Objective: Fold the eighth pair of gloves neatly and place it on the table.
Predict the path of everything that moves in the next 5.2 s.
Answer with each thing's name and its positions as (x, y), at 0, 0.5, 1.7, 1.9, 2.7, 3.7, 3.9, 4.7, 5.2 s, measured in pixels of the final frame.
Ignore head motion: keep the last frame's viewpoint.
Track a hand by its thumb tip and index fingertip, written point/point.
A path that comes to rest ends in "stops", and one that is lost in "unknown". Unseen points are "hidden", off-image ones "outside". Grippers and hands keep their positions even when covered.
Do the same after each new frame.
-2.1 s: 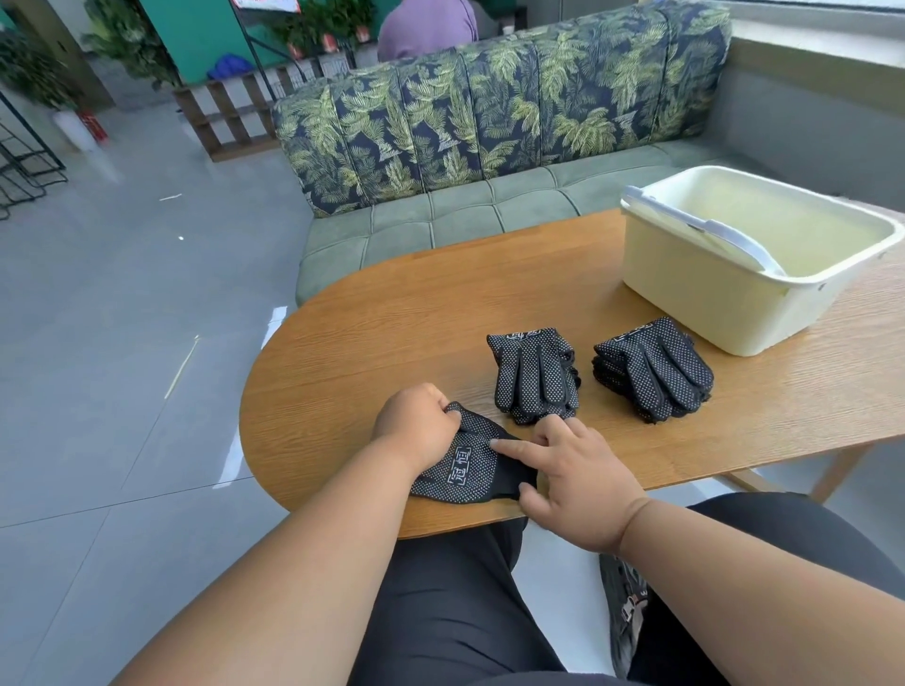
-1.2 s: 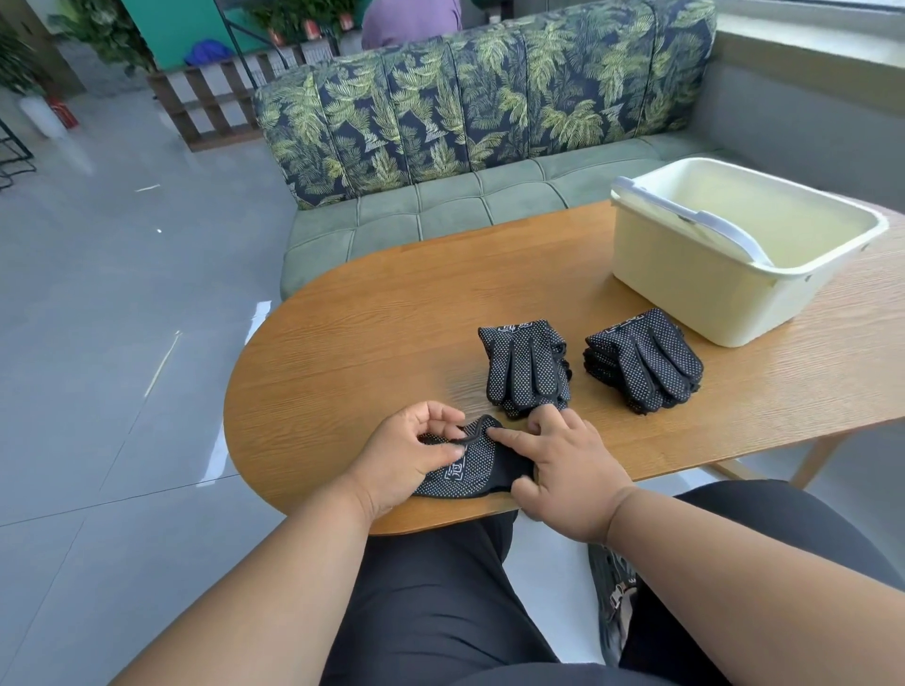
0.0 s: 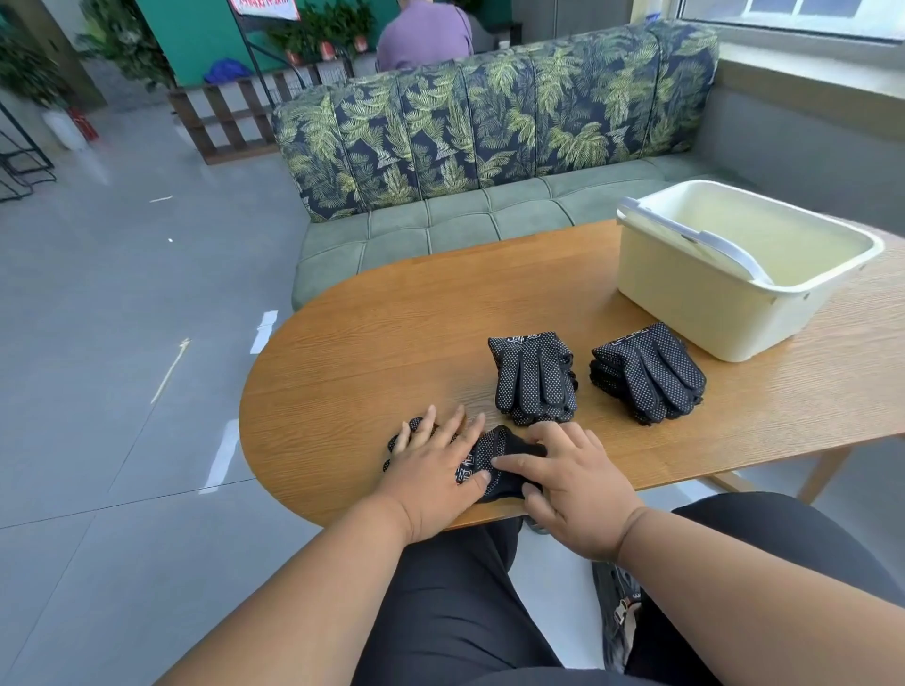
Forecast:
black dotted pair of gloves: (482, 457) (465, 464) (463, 465) (462, 464) (471, 464) (463, 447) (475, 455) (463, 465) (458, 473)
left hand: (486, 467)/(482, 410) (442, 438)/(428, 401) (411, 477)/(385, 481) (415, 478)/(400, 478) (440, 466)/(436, 456) (491, 491)/(475, 483) (472, 473)/(470, 485) (463, 482)/(455, 452) (454, 500)/(455, 468)
right hand: (528, 487)/(501, 459) (522, 491)/(500, 464) (514, 492)/(499, 463) (508, 499)/(498, 463) (512, 502)/(498, 463) (509, 474)/(494, 457) (498, 493)/(500, 439) (502, 487)/(484, 463) (491, 474)/(485, 461)

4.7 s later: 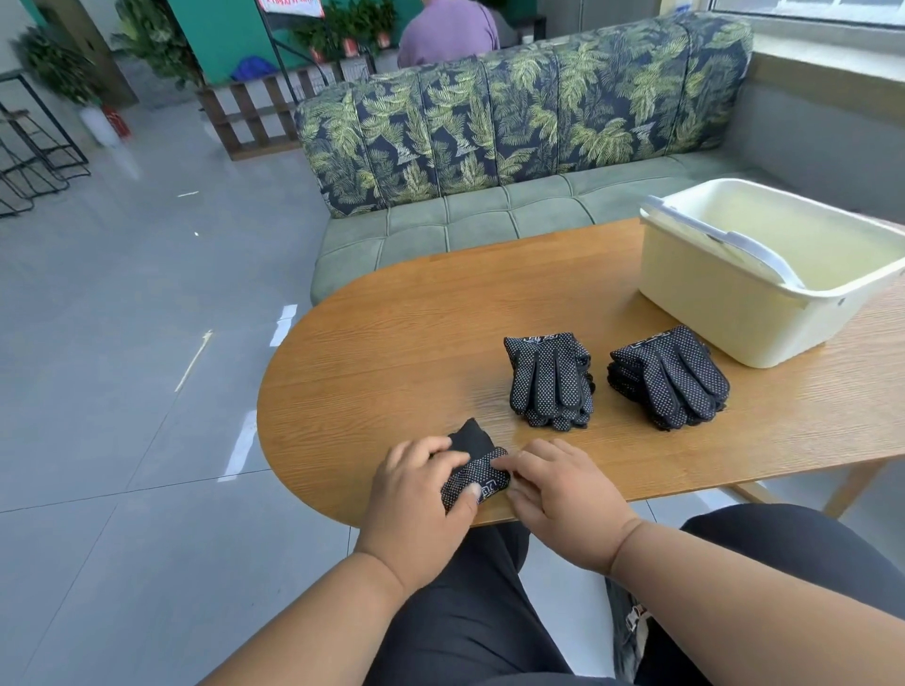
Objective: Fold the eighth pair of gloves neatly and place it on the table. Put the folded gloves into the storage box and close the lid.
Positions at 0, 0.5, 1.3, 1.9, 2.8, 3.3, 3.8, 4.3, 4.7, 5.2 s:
black dotted pair of gloves: (475, 465) (470, 473) (543, 364) hidden hidden hidden hidden hidden hidden hidden
stack of folded black gloves: (550, 380) (550, 380) (550, 380) (555, 377) (544, 381) (510, 424) (470, 413) stops
left hand: (475, 482)/(467, 452) (466, 500)/(467, 468) (524, 350)/(501, 322) (543, 357)/(540, 375) (539, 372)/(549, 385) (507, 433)/(518, 426) (466, 406)/(481, 407) stops
right hand: (514, 489)/(496, 464) (503, 475)/(498, 462) (599, 403)/(596, 415) (580, 413)/(597, 374) (578, 445)/(565, 396) (528, 437)/(529, 410) (680, 298)/(678, 289) (755, 288)/(786, 272) (781, 294)/(804, 309) (772, 287)/(787, 302)

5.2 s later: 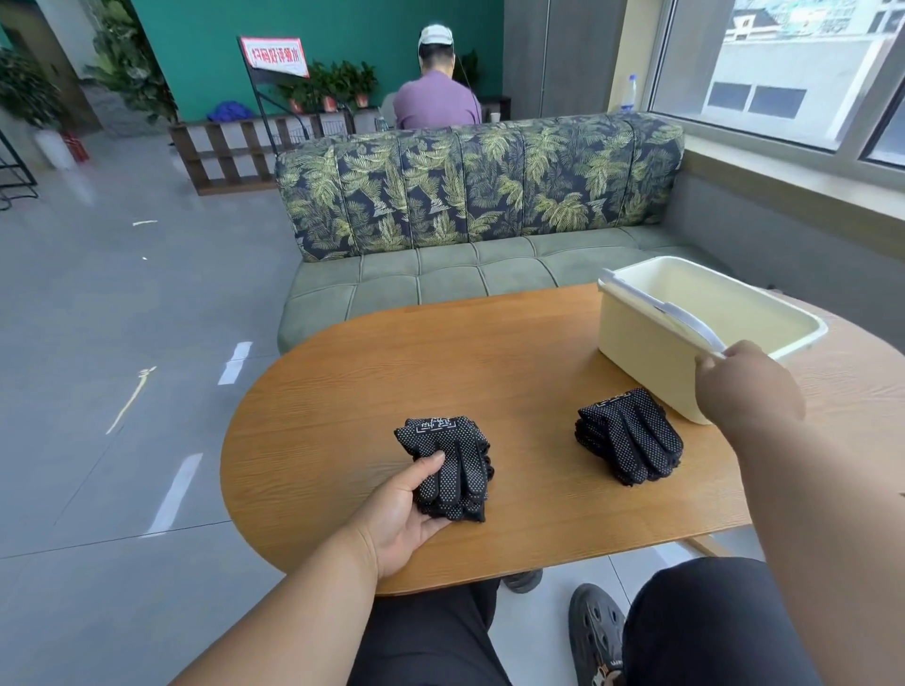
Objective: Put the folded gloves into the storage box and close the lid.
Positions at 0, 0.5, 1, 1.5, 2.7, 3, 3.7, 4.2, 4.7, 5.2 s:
stack of folded black gloves: (450, 467) (451, 466) (400, 455) (280, 444) (438, 378) (441, 394) (443, 407) (440, 413) (421, 423) (421, 423)
cream plastic storage box: (701, 335) (668, 331) (513, 352) (469, 418) stops
white plastic box lid: (670, 311) (670, 311) (670, 311) (462, 428) (628, 255) (620, 256) (593, 262) (572, 255) (488, 269) (384, 315)
left hand: (449, 459)/(460, 459) (449, 461)/(459, 460) (394, 455)/(414, 450) (253, 466)/(314, 442) (431, 372)/(439, 381) (427, 398)/(437, 407) (406, 402)/(406, 407) (412, 386)/(411, 406) (372, 319)/(391, 319) (295, 350)/(310, 358)
right hand: (715, 357)/(728, 371) (681, 345)/(684, 360) (568, 372)/(575, 382) (547, 454)/(553, 453) (659, 330)/(632, 331) (656, 333)/(629, 331) (637, 337)/(614, 336) (624, 335)/(599, 337) (586, 327)/(560, 339) (630, 421)/(670, 419)

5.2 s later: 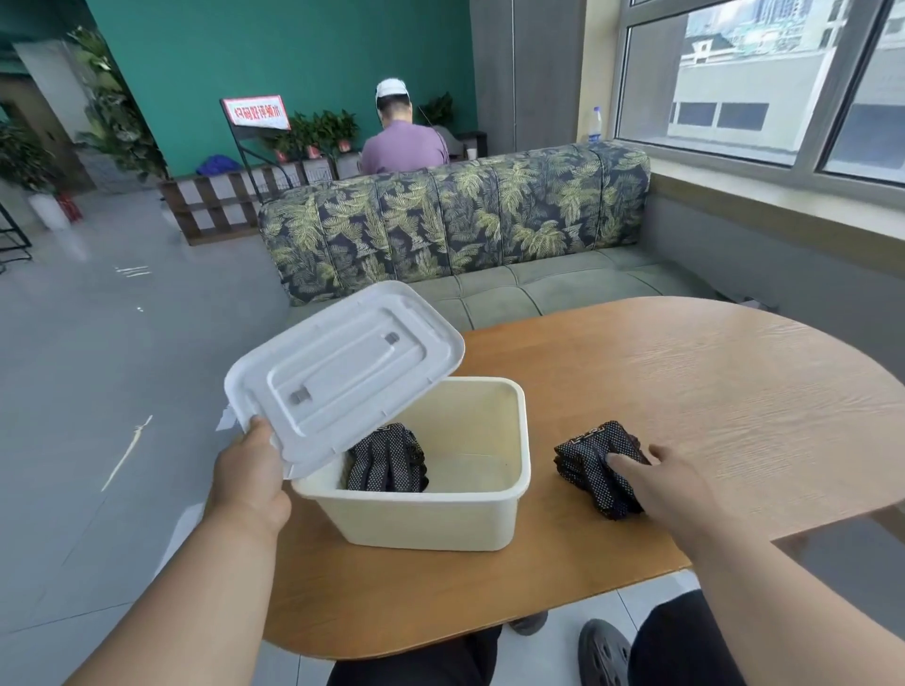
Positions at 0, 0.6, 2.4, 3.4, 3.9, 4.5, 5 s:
stack of folded black gloves: (601, 467) (597, 477) (472, 461) (482, 466) (482, 466) hidden hidden
cream plastic storage box: (427, 470) (427, 470) (427, 470) (427, 470) (427, 470) (427, 470) (452, 532)
white plastic box lid: (345, 372) (374, 396) (343, 356) (357, 345) (437, 395) (442, 457) (447, 447)
left hand: (265, 409)/(281, 415) (290, 431)/(307, 433) (259, 405)/(280, 406) (258, 394)/(274, 382) (316, 427)/(342, 402) (351, 463)/(329, 412) (356, 467)/(337, 431)
right hand: (604, 452)/(646, 446) (587, 468)/(613, 468) (490, 450)/(488, 449) (511, 389)/(498, 385) (544, 344)/(523, 354) (546, 450)/(563, 440) (552, 443)/(555, 417)

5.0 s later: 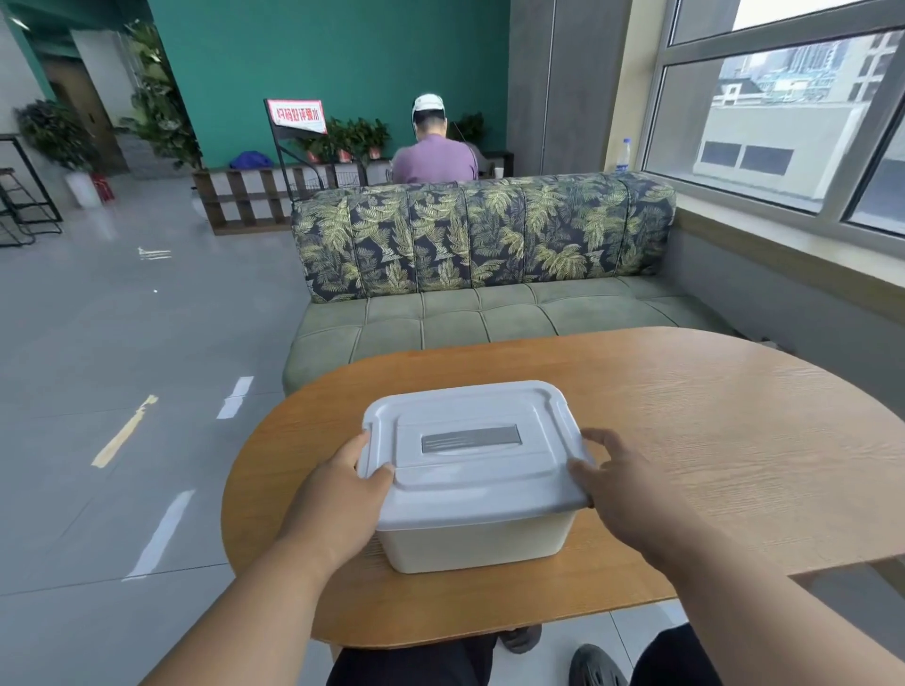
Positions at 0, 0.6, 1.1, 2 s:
cream plastic storage box: (475, 532) (517, 507) (521, 504) (518, 484)
white plastic box lid: (474, 450) (518, 430) (518, 430) (521, 413)
left hand: (386, 460)/(368, 425) (435, 431)/(417, 399) (457, 456)/(453, 424) (465, 440)/(455, 420)
right hand: (576, 457)/(579, 432) (621, 446)/(609, 417) (604, 449)/(586, 445) (589, 426)/(594, 458)

